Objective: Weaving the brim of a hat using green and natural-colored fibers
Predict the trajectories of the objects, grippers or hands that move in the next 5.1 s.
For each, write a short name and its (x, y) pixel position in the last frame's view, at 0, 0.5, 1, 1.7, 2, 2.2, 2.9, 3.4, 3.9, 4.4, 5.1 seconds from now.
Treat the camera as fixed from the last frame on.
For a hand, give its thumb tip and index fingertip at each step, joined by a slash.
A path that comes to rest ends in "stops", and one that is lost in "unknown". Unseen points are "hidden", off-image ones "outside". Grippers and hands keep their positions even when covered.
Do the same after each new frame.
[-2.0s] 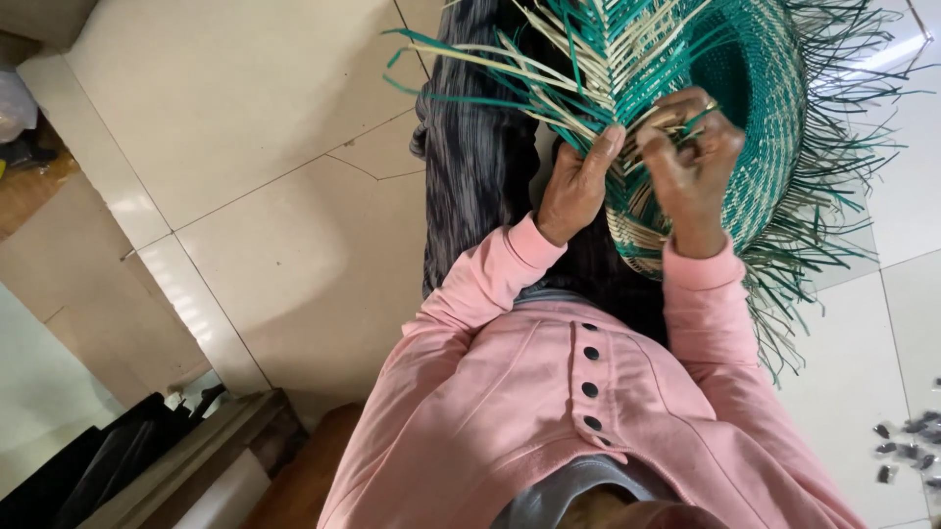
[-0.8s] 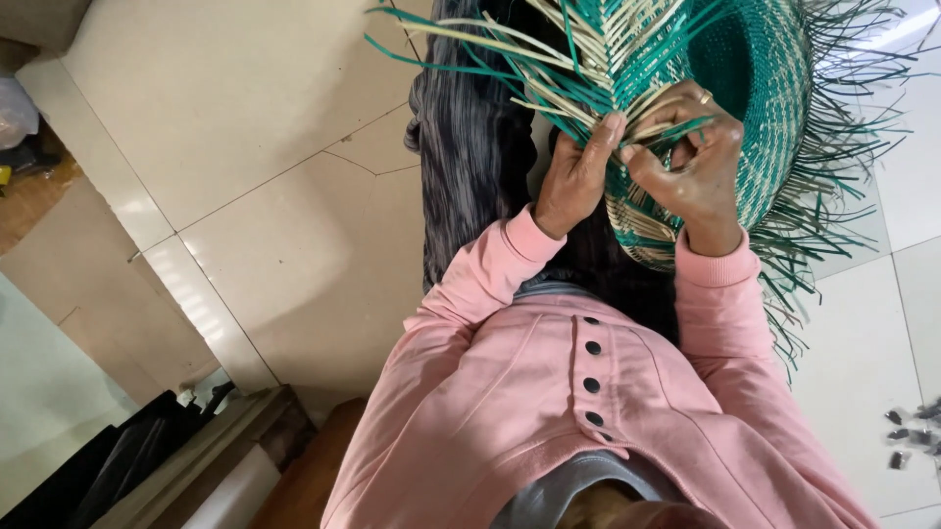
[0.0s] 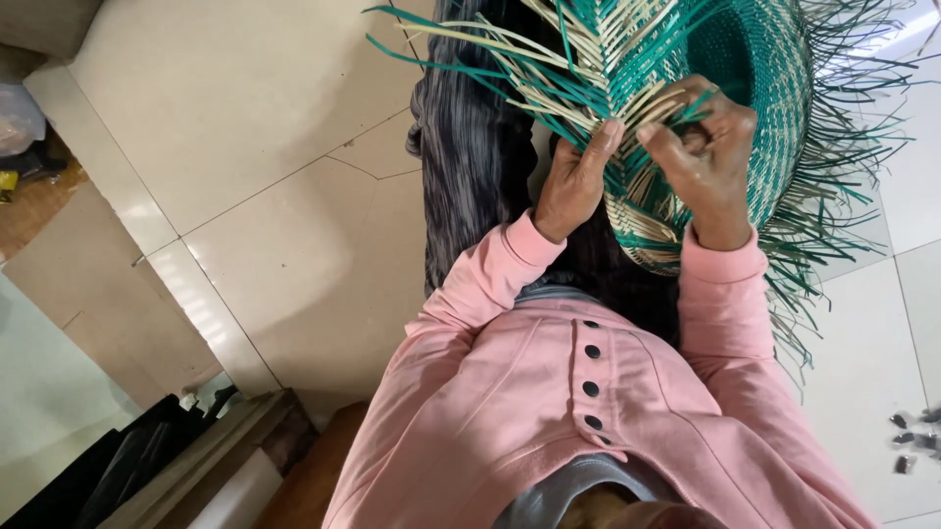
left hand: (611, 133)/(628, 130) (616, 133)/(629, 147) (617, 137)/(622, 160) (618, 136)/(629, 142) (620, 138)/(633, 138) (625, 141)/(629, 162) (621, 142)/(631, 140) (622, 140)/(619, 171) (627, 143)/(635, 166) (624, 148)/(622, 178) (612, 153)/(620, 138)
right hand: (636, 136)/(651, 120) (638, 135)/(646, 123) (627, 148)/(634, 138) (630, 163)/(635, 142) (630, 164)/(636, 146) (632, 159)/(640, 141) (632, 160)/(639, 147) (643, 136)/(651, 130) (639, 146)/(649, 141) (633, 158)/(643, 149) (667, 229)/(693, 117)

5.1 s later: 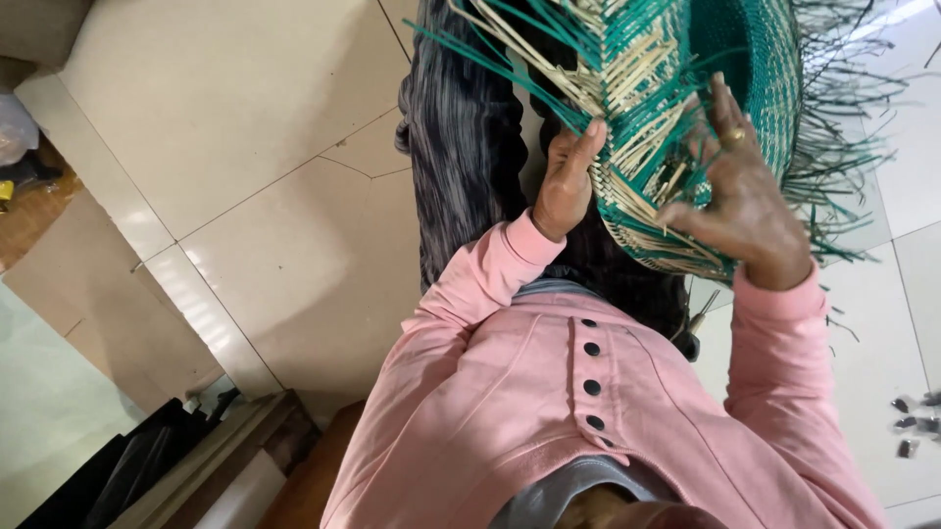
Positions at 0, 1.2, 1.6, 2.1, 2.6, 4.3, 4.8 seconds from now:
green and natural woven hat: (698, 91) (685, 87) (692, 91) (694, 90) (698, 102) (685, 190) (681, 188)
left hand: (606, 144)/(613, 128) (605, 110)/(580, 167) (607, 121)/(581, 173) (605, 130)/(592, 173) (612, 137)/(600, 177) (624, 266)/(623, 248) (621, 260)/(621, 246)
right hand: (660, 218)/(684, 103) (627, 120)/(649, 146) (624, 129)/(629, 132) (624, 156)/(633, 143) (634, 137)/(639, 134) unknown

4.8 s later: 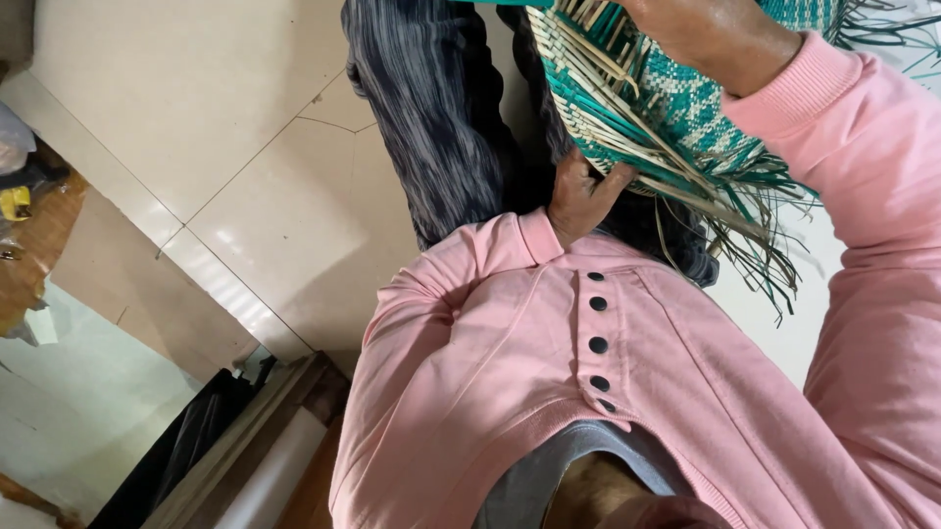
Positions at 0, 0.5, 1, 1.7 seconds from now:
green and natural woven hat: (688, 62) (695, 46) (692, 24) outside
left hand: (625, 168)/(623, 150) (622, 163)/(608, 130) (575, 111)/(584, 133) (566, 44)/(562, 17)

